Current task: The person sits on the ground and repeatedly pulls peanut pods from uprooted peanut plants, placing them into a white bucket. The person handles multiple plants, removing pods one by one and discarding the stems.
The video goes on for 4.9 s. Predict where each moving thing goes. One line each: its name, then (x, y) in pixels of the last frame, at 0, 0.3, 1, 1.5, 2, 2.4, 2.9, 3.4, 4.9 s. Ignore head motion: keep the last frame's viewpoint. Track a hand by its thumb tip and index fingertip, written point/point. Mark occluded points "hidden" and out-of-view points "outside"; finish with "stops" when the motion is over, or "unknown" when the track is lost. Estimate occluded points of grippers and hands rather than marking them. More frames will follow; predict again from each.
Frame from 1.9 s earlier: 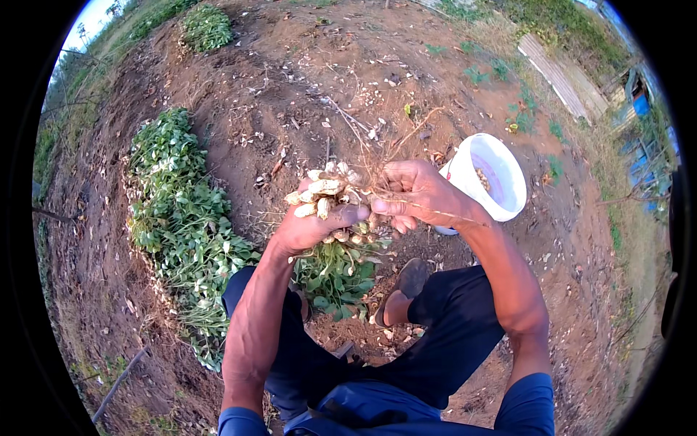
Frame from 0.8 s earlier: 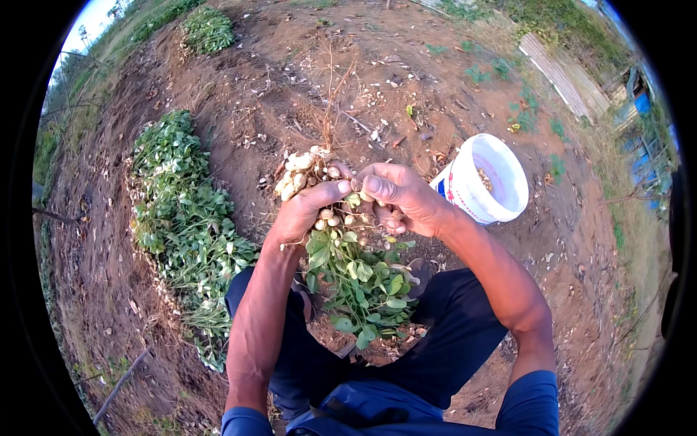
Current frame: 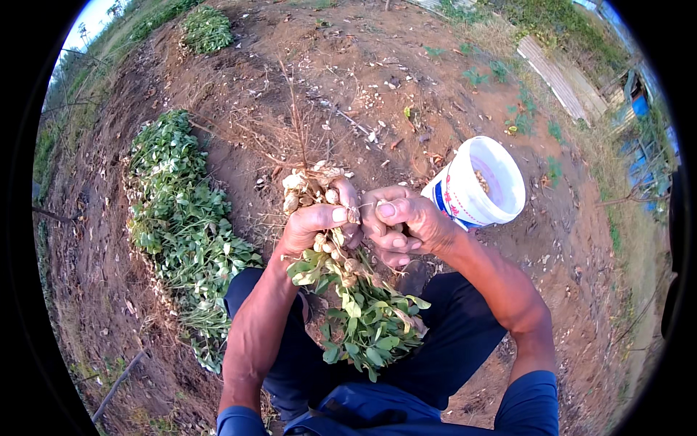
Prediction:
uprooted peanut plant: (344, 265) (340, 247) (335, 225) (340, 224) (337, 228) (340, 230) (344, 225) (343, 228) (347, 237)
left hand: (344, 206)/(346, 208) (341, 183)/(343, 179) (319, 154)/(327, 155) (326, 156)/(330, 157) (331, 160)/(333, 161) (337, 159)/(337, 165) (361, 177)/(358, 175) (360, 192)/(356, 181) (371, 216)/(366, 192)
right hand: (383, 204)/(379, 228) (405, 139)/(396, 157) (417, 174)/(414, 171) (351, 223)/(352, 192) (360, 235)/(353, 213) (366, 216)/(356, 213) (372, 188)/(381, 199) (371, 190)/(379, 193) (383, 188)/(381, 197)

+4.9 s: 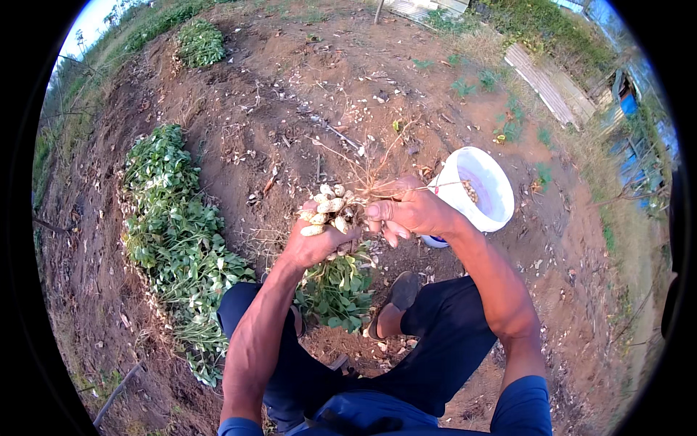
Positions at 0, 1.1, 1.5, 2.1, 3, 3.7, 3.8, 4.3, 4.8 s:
uprooted peanut plant: (338, 251) (332, 244) (329, 239) (293, 207) (297, 223) (308, 228) (308, 231) (315, 234) (326, 234)
left hand: (361, 230)/(356, 207) (343, 208)/(338, 202) (344, 218)/(341, 205) (299, 188)/(294, 178) (287, 166)/(278, 170) (305, 171)/(301, 173) (308, 174)/(304, 177) (319, 182)/(313, 184) (329, 186)/(330, 191)
right hand: (371, 202)/(370, 211) (348, 224)/(353, 227) (361, 217)/(362, 223) (348, 244)/(347, 245) (406, 167)/(406, 170) (311, 223)/(321, 203) (309, 227)/(322, 202) (320, 221)/(329, 213) (327, 213)/(331, 213)

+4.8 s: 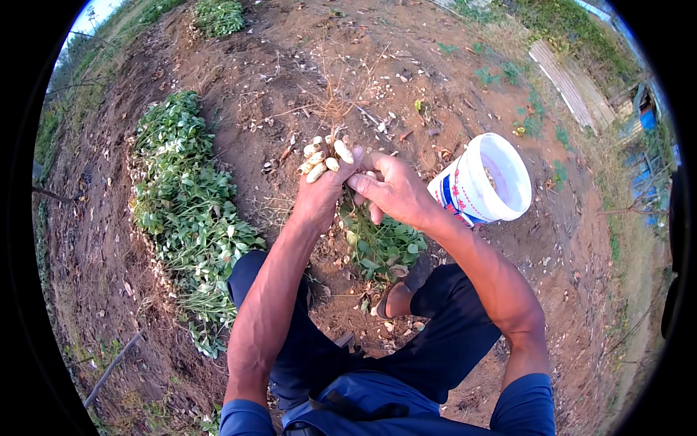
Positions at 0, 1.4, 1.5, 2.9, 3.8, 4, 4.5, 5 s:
uprooted peanut plant: (350, 202) (351, 206) (349, 206) (347, 215) (356, 219) (357, 220) (349, 216) (335, 189)
left hand: (357, 152)/(356, 158) (362, 157)/(358, 158) (371, 164)/(364, 160) (360, 177)/(360, 169) (374, 184)/(374, 173) (377, 186)/(374, 177) (364, 170)/(358, 168) (349, 170)/(336, 156)
right hand: (354, 180)/(356, 181) (369, 166)/(363, 168) (372, 168)/(366, 167) (451, 148)/(447, 145) (371, 183)/(384, 187) (377, 187)/(384, 196) (388, 176)/(377, 187) (365, 182)/(370, 210)

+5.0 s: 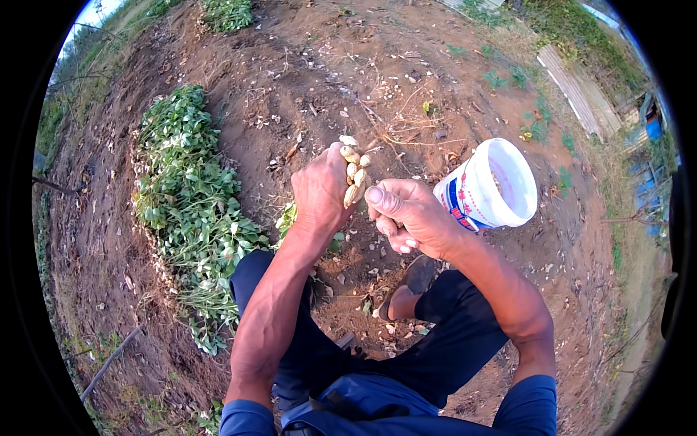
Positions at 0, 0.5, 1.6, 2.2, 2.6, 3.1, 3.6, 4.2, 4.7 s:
uprooted peanut plant: (343, 191) (356, 187) (356, 201) (352, 226) (356, 193) (360, 203) (360, 207) (361, 197) (338, 199)
left hand: (358, 172)/(345, 157) (361, 175)/(348, 169) (371, 182)/(353, 177) (368, 188)/(362, 181) (357, 177)/(354, 174) (373, 186)/(359, 176) (369, 187)/(358, 175) (360, 183)/(354, 180) (350, 159)/(340, 162)
right hand: (375, 186)/(379, 214) (376, 172)/(366, 203) (377, 175)/(366, 198) (389, 177)/(381, 197) (385, 163)/(371, 189) (389, 171)/(377, 192) (389, 175)/(380, 191) (380, 185)/(372, 201) (414, 170)/(394, 183)

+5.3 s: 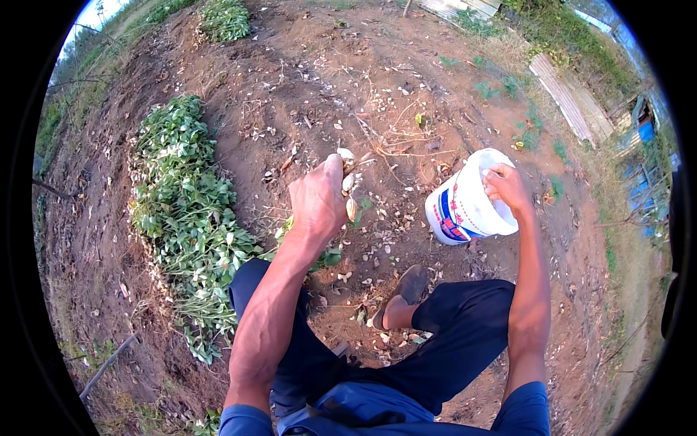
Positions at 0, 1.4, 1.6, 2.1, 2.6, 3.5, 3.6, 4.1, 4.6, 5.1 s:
uprooted peanut plant: (343, 196) (338, 190) (337, 202) (335, 216) (295, 198) (300, 181) (302, 184) (326, 199) (343, 206) (338, 214)
left hand: (350, 182)/(337, 174) (336, 185)/(331, 175) (338, 188)/(329, 179) (335, 184)/(330, 179) (299, 168)/(287, 163) (293, 178)/(286, 169) (296, 180)/(290, 171) (342, 172)/(336, 172) (359, 213)/(365, 191) (366, 226)/(373, 212)
right hand: (486, 174)/(488, 177) (344, 178)/(347, 198) (347, 187)/(348, 200) (367, 192)/(362, 197) (514, 175)/(512, 180) (354, 280)/(357, 275) (353, 279)/(357, 277) (438, 191)/(440, 190) (467, 160)/(462, 170) (377, 217)/(393, 242)

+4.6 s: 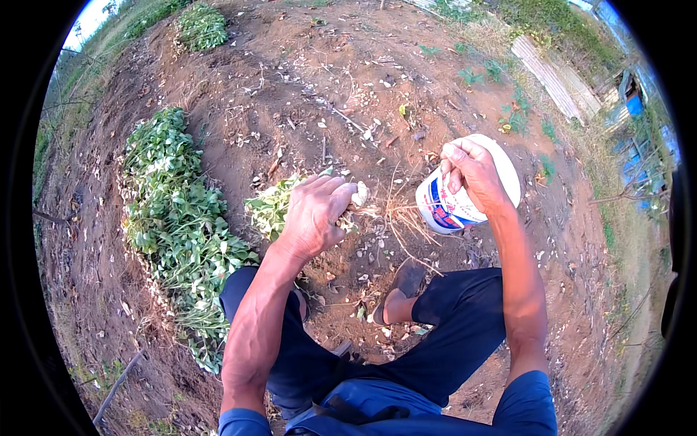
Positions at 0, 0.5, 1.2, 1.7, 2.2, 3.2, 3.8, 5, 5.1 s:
uprooted peanut plant: (327, 207) (323, 216) (326, 215) (329, 214) (356, 232) (339, 253) (333, 252) (181, 248) (154, 264)
left hand: (344, 213)/(348, 190) (352, 225)/(357, 210) (347, 222)/(353, 205) (342, 224)/(354, 203) (366, 216)/(362, 180) (326, 191)/(374, 181) (312, 169)/(378, 192) (137, 199)/(150, 194) (104, 216)/(111, 213)
right hand: (448, 149)/(445, 160) (361, 216)/(380, 239) (359, 219)/(367, 233) (365, 199)/(367, 228) (386, 181)/(369, 190) (350, 214)/(351, 225) (375, 196)/(361, 211) (439, 161)/(439, 160) (434, 162)/(433, 161)

